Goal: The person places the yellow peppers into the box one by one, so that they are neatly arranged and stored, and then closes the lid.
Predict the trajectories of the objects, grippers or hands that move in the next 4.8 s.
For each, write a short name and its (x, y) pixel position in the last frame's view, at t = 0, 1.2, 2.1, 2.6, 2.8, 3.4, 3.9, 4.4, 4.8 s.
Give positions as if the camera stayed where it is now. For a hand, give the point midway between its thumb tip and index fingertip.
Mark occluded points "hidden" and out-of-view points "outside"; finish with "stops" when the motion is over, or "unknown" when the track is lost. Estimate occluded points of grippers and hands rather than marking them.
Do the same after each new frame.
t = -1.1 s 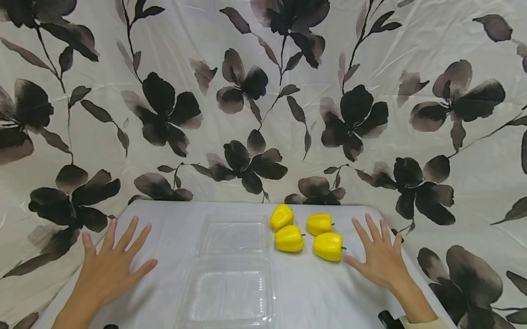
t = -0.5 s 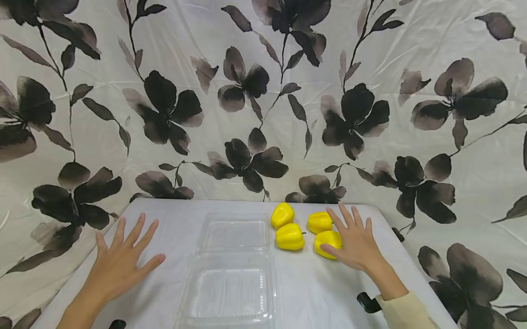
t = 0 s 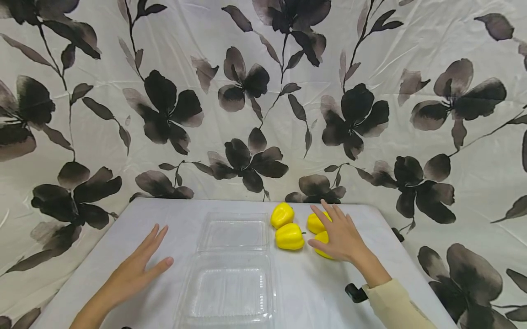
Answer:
yellow bell pepper: (289, 238) (289, 238) (288, 238) (288, 238) (288, 238) (290, 237) (286, 231) (264, 235) (239, 247)
left hand: (165, 240) (184, 264) (187, 277) stops
right hand: (303, 222) (279, 229) (278, 236) (280, 236) (280, 236) (281, 235) (277, 228) (256, 234) (232, 246)

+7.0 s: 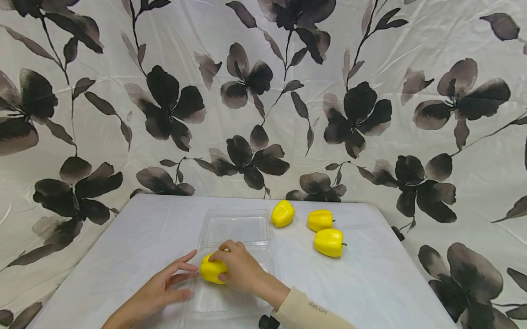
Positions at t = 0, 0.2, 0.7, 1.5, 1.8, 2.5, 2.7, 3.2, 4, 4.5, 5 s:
right hand: (209, 268) (208, 268) (207, 268) (208, 268) (214, 260) (273, 236) (287, 233) (310, 232) (315, 240) stops

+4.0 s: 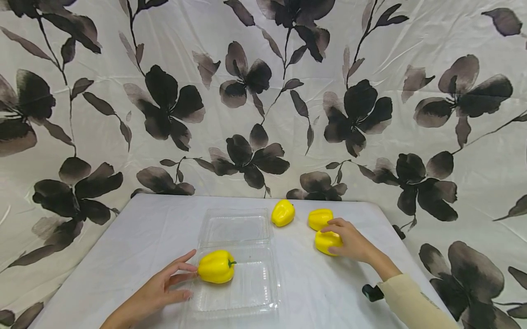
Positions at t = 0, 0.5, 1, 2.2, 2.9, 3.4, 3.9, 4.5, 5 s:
yellow bell pepper: (329, 242) (330, 242) (327, 241) (290, 237) (262, 253) (243, 263) (225, 277) (212, 287) (206, 292)
right hand: (316, 239) (319, 242) (316, 241) (283, 238) (256, 255) (238, 266) (223, 278) (211, 287) (204, 292)

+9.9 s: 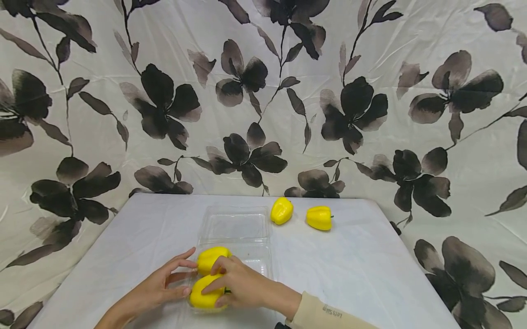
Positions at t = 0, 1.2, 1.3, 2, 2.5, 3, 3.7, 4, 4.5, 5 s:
right hand: (202, 297) (214, 286) (218, 279) (264, 219) (278, 212) (276, 213) stops

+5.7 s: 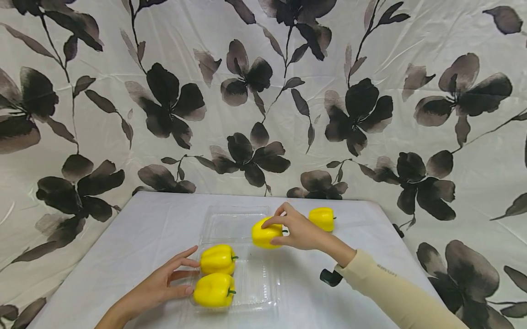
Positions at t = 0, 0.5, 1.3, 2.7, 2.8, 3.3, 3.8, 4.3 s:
yellow bell pepper: (268, 233) (259, 246) (252, 254) (252, 258) stops
right hand: (260, 234) (252, 246) (245, 254) (245, 258) stops

